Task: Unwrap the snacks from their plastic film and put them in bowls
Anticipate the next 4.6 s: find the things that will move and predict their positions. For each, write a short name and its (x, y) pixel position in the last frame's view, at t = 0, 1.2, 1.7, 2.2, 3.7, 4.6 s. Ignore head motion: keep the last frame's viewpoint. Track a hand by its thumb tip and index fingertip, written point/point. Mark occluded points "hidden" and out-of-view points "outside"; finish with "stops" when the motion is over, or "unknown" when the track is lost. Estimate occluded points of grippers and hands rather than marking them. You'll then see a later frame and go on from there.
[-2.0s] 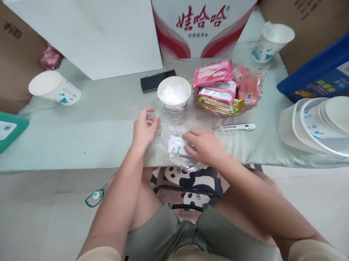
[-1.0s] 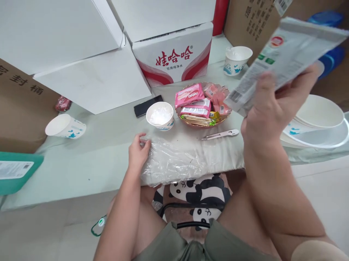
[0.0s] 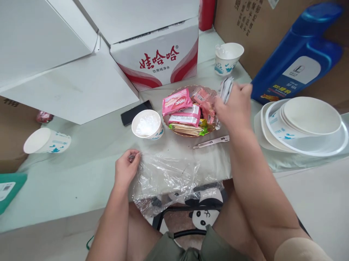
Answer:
stack of white snack packets: (226, 90) (210, 102) (210, 101) hidden (213, 111) (213, 111)
clear plastic film: (172, 180) (175, 183) (175, 182) (174, 176) (183, 164) (191, 170)
left hand: (141, 154)/(139, 154) (140, 155)/(141, 155) (140, 156)/(141, 155) (139, 153)/(136, 148) (143, 163)/(144, 157) (147, 173)/(145, 157)
right hand: (213, 96)/(221, 87) (206, 103)/(206, 92) (205, 100)/(206, 87) (195, 121)/(190, 111) (204, 147)/(209, 144) (210, 143)/(212, 142)

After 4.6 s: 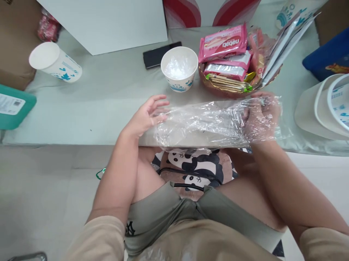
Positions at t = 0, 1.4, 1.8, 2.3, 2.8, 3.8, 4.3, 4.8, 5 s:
clear plastic film: (218, 123) (207, 121) (187, 124) (193, 141) (199, 116) (193, 122) (192, 121) (198, 122) (198, 120)
left hand: (169, 116)/(167, 102) (160, 102)/(155, 89) (157, 100)/(154, 91) (173, 111)/(173, 100) (191, 125)/(185, 110) (176, 112)/(170, 98) (180, 119)/(171, 100) (184, 136)/(186, 113) (181, 133)/(186, 116)
right hand: (251, 98)/(252, 98) (243, 105)/(246, 96) (269, 106)/(268, 96) (199, 137)/(194, 127) (208, 127)/(212, 125) (200, 134)/(206, 131) (204, 129)/(207, 124) (207, 130)/(206, 117) (211, 130)/(209, 118)

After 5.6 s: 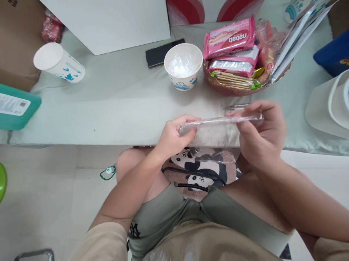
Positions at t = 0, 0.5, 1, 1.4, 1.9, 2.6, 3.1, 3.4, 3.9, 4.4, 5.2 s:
clear plastic film: (218, 122) (204, 117) (208, 129) (209, 132) (206, 137) (203, 128) (207, 48) (181, 68) (178, 64) hidden hidden
pink bowl filled with snacks: (245, 62) (245, 62) (245, 62) (245, 62) (245, 62) (245, 62) (245, 62) (245, 62) (236, 61) (246, 56) (286, 36)
paper bowl holding crumpled film: (183, 66) (183, 66) (183, 66) (183, 66) (183, 66) (183, 66) (183, 66) (183, 66) (183, 66) (178, 62) (231, 54)
left hand: (199, 128)/(200, 121) (188, 110)/(192, 110) (200, 133)/(202, 126) (197, 130)/(196, 123) (196, 136)/(195, 126) (199, 133)/(208, 121) (169, 95)/(168, 91) (167, 92)/(167, 84) (173, 91)/(169, 75) (177, 83)/(168, 77) (248, 63)/(268, 34)
right hand: (237, 121)/(241, 114) (212, 128)/(218, 124) (212, 127)/(216, 124) (215, 130)/(215, 126) (229, 124)/(221, 127) (210, 130)/(205, 128) (197, 66)/(196, 67) (169, 81)/(177, 88) (222, 92)/(219, 91) (236, 82)/(232, 86) (280, 67)/(274, 66)

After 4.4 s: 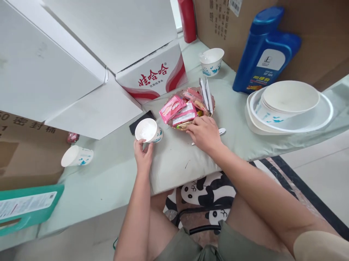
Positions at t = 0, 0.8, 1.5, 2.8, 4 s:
pink bowl filled with snacks: (188, 110) (203, 94) (208, 83) (204, 55) (200, 57)
paper bowl holding crumpled film: (148, 132) (171, 123) stops
left hand: (152, 143)/(146, 141) (191, 115)/(193, 97) (215, 98)/(210, 83) (206, 76)/(205, 69) (161, 90)/(163, 88)
right hand: (188, 130)/(188, 131) (210, 111)/(208, 110) (208, 122)/(200, 117) (207, 127)/(200, 125) (196, 130)/(189, 127)

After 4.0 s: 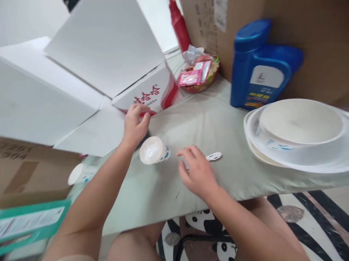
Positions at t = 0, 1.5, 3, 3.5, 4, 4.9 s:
paper bowl holding crumpled film: (154, 151) (201, 78) (209, 88) stops
empty paper bowl with blue print: (82, 174) (82, 174) (82, 174) (85, 180) (131, 177) (170, 147)
left hand: (149, 116)/(152, 112) (206, 84)/(194, 79) (127, 187)/(128, 177) (90, 208)/(86, 201) (80, 221)/(74, 224) (136, 187)/(138, 186)
right hand: (183, 161)/(176, 157) (201, 143)/(201, 130) unknown

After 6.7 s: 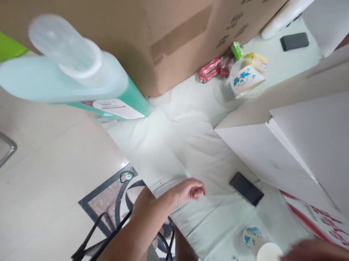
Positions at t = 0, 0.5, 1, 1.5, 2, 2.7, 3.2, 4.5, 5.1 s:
clear plastic bowl with a paper cup inside: (246, 78) (246, 78) (248, 80) (225, 97) (203, 150) (227, 181) stops
green-edged cracker pack: (237, 51) (237, 51) (227, 59) (219, 66) (187, 111) (199, 124) (202, 127) stops
red sausage snack pack: (210, 70) (213, 66) (196, 79) (182, 91) (156, 143) (182, 159) stops
dark brown snack pack: (226, 65) (226, 65) (210, 86) (193, 107) (177, 128) (198, 147) stops
yellow wafer pack: (257, 61) (257, 61) (257, 61) (257, 61) (257, 61) (257, 61) (189, 90) (211, 201) (226, 205)
empty pink scalloped bowl: hidden hidden hidden hidden hidden (321, 19) (245, 56) hidden (259, 260)
left hand: (201, 184)/(203, 193) (209, 78)/(217, 68) unknown

